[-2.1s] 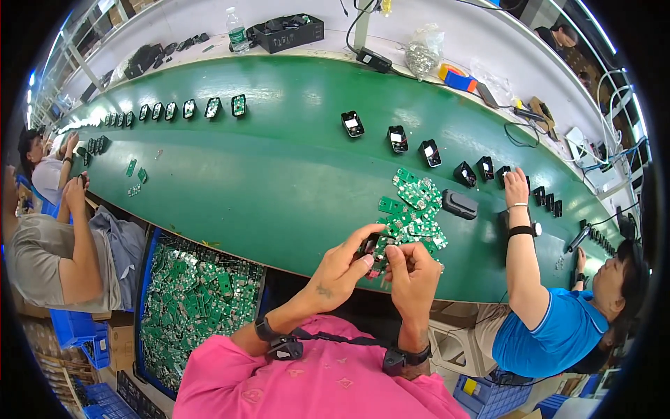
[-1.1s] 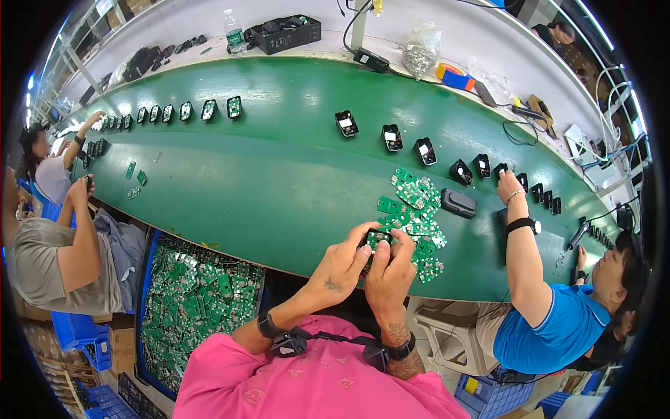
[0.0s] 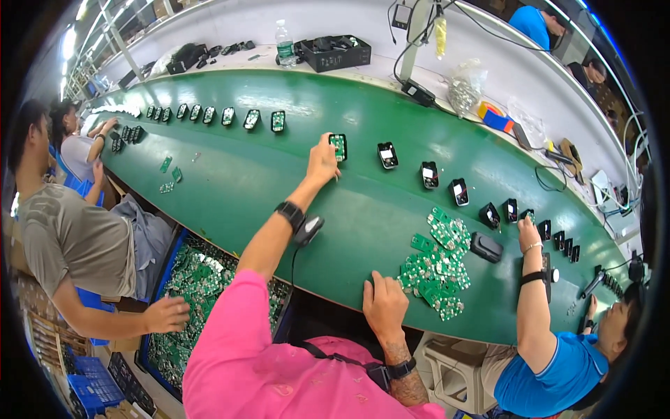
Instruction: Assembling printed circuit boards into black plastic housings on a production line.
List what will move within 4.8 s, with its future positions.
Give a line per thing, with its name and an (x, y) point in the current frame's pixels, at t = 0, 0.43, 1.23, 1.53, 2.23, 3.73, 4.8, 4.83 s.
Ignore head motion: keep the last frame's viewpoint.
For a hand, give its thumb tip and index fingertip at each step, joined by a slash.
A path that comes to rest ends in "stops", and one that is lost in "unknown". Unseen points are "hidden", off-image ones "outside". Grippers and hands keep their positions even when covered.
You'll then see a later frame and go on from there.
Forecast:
black plastic housing: (337, 148) (309, 139) stops
green circuit board: (337, 147) (309, 137) stops
black plastic housing: (387, 156) (387, 156) (368, 247) (369, 243) (370, 243) (380, 247) (383, 254) (383, 254)
green circuit board: hidden hidden (401, 284) (386, 251) (370, 251) (375, 255) (382, 266) (383, 266)
left hand: (332, 145)/(333, 135) (347, 140)/(329, 116) (373, 267)/(368, 228) (370, 255)/(368, 244) (362, 250)/(364, 250) (373, 261)/(379, 234) (374, 275)/(386, 237) (374, 276)/(387, 237)
right hand: (368, 284)/(375, 275) (371, 285)/(375, 281) (412, 279)/(415, 280) (403, 250)/(400, 259) (385, 247)/(383, 259) (379, 263)/(382, 257) (391, 274)/(393, 275) (392, 275)/(393, 276)

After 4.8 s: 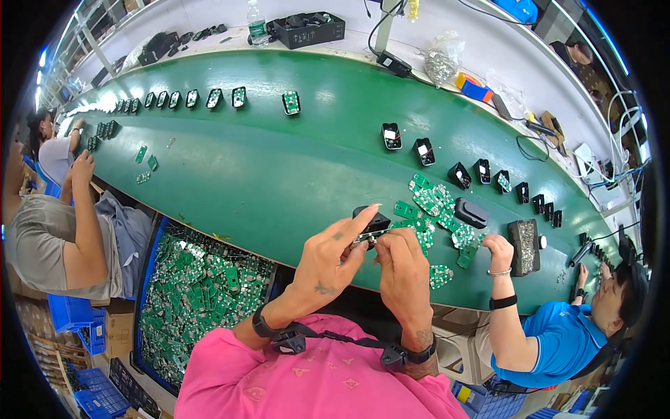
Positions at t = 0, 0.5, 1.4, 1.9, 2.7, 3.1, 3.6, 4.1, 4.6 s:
black plastic housing: (371, 220) (375, 231) (378, 234) (389, 253) (380, 249) (385, 246) (326, 117) (323, 107) (323, 107)
green circuit board: (371, 235) (381, 246) (376, 249) (383, 262) (376, 254) (386, 245) (327, 116) (323, 106) (323, 106)
black plastic housing: (392, 136) (392, 136) (392, 136) (392, 136) (392, 136) (392, 136) (392, 136) (392, 136) (374, 193)
left hand: (362, 246)/(373, 204) (366, 250)/(388, 214) (375, 260)/(376, 213) (371, 252)/(389, 217) (364, 247)/(376, 222) (369, 242)/(379, 221) (319, 120)/(322, 109) (377, 147)/(365, 103) (365, 218)/(367, 180)
right hand: (381, 244)/(382, 245) (382, 251)/(384, 251) (385, 255)/(387, 257) (389, 256)/(391, 264) (385, 245)/(390, 252) (385, 243)/(390, 219) (327, 246)/(339, 230) (381, 252)/(391, 249) (406, 254)/(406, 252)

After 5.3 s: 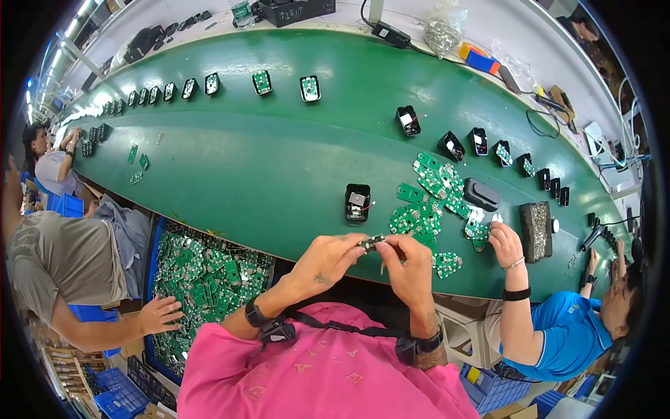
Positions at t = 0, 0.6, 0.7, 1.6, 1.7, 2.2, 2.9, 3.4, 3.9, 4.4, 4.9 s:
black plastic housing: (357, 203) (358, 204) (359, 205) (367, 215) (367, 216) (366, 213) (372, 222) (372, 230) (389, 238) (403, 247) (401, 243)
green circuit board: (371, 243) (367, 213) (363, 214) (357, 231) (356, 232) (365, 234) (369, 244) (369, 245) (399, 251) (405, 267) (406, 254)
left hand: (363, 253)/(367, 235) (365, 229)/(359, 185) (365, 229)/(360, 185) (369, 231)/(370, 201) (369, 232)/(370, 200) (366, 233)/(368, 193) (367, 241)/(381, 202) (374, 251)/(376, 203) (382, 252)/(390, 208) (380, 245)/(398, 202) (386, 251)/(399, 215)
right hand: (387, 241)/(386, 241) (377, 211)/(375, 222) (376, 212)/(375, 221) (373, 226)/(374, 223) (373, 228)/(374, 225) (381, 235)/(382, 233) (381, 240)/(383, 238) (390, 238)/(392, 239) (404, 240)/(397, 251) (402, 246)/(403, 251) (401, 237)/(404, 244)

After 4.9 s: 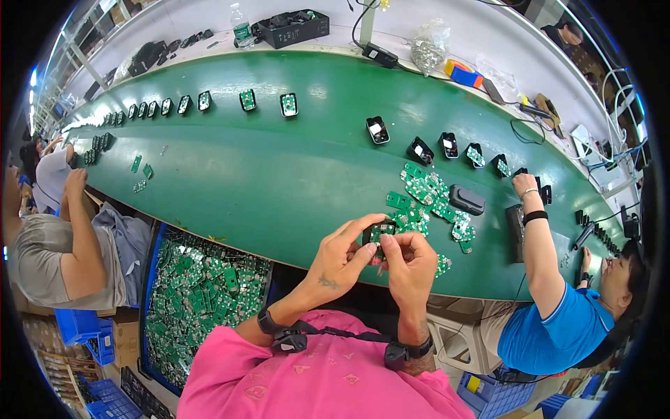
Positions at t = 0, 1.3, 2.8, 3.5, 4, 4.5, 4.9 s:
black plastic housing: (379, 236) (369, 215) (305, 106) stops
green circuit board: (379, 239) (368, 212) (305, 105) stops
black plastic housing: (377, 130) (377, 130) (377, 130) (377, 130) (363, 198) (357, 208) (359, 207)
green circuit board: hidden hidden (384, 226) (409, 229) (383, 217) (368, 211) (363, 211)
left hand: (370, 250)/(380, 216) (358, 218)/(365, 198) (369, 241)/(360, 211) (384, 240)/(377, 217) (370, 212)/(369, 208) (365, 227)/(366, 203) (363, 229)/(359, 187)
right hand: (384, 237)/(388, 244) (371, 220)/(378, 200) (392, 230)/(397, 227) (414, 234)/(408, 228) (393, 217)/(391, 214) (379, 212)/(377, 208) (375, 210)/(377, 203)

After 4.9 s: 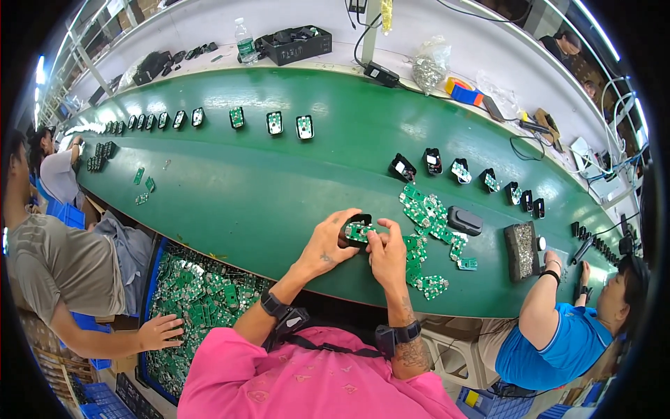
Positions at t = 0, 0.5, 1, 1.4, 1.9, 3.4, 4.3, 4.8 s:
black plastic housing: (355, 229) (361, 234) (367, 240) (365, 234) (367, 236) (358, 251) (357, 261) (357, 259)
green circuit board: (360, 233) (355, 240) (354, 246) (366, 249) (375, 250) (363, 257) (366, 264) (357, 263)
left hand: (360, 251)/(357, 208) (363, 248)/(366, 224) (364, 255)/(369, 230) (359, 257)/(365, 227) (359, 261)/(373, 231) (361, 269)/(364, 232) (349, 267)/(361, 235) (350, 268)/(357, 239)
right hand: (372, 232)/(375, 225) (368, 239)/(371, 231) (368, 247)/(370, 244) (376, 259)/(379, 259) (375, 261)/(378, 259) (370, 264)/(371, 262) (373, 261)/(373, 271) (364, 261)/(367, 274)

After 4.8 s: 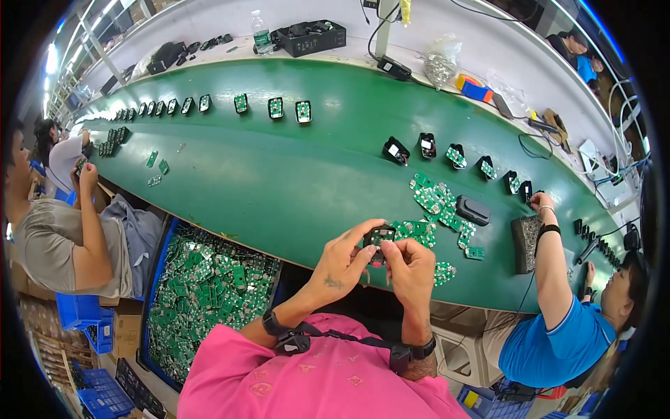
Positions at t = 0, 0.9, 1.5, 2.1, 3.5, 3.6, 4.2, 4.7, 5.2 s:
black plastic housing: (241, 104) (241, 104) (241, 104) (233, 100) (373, 243) (375, 242) (249, 115) (240, 99) (239, 100)
green circuit board: (241, 103) (241, 103) (241, 103) (233, 99) (372, 243) (374, 242) (249, 114) (241, 98) (239, 100)
black plastic housing: (379, 240) (379, 237) (326, 116) (318, 112) stops
green circuit board: (378, 244) (379, 236) (326, 115) (318, 111) stops
black plastic housing: (396, 151) (396, 151) (396, 151) (396, 151) (396, 151) (396, 151) (396, 151) (396, 151) (383, 126)
left hand: (371, 249)/(378, 221) (367, 239)/(370, 217) (323, 121)/(316, 105) (245, 117)/(235, 99) (362, 248)/(368, 227) (363, 244)/(369, 223) (249, 116)/(251, 112) (241, 98)/(231, 93) (367, 167)/(370, 144)
right hand: (385, 243)/(387, 256) (385, 233)/(385, 214) (329, 231)/(337, 221) (336, 233)/(345, 225) (378, 246)/(381, 221) (378, 242)/(380, 219) (350, 252)/(354, 241) (347, 256)/(353, 247) (373, 253)/(379, 244)

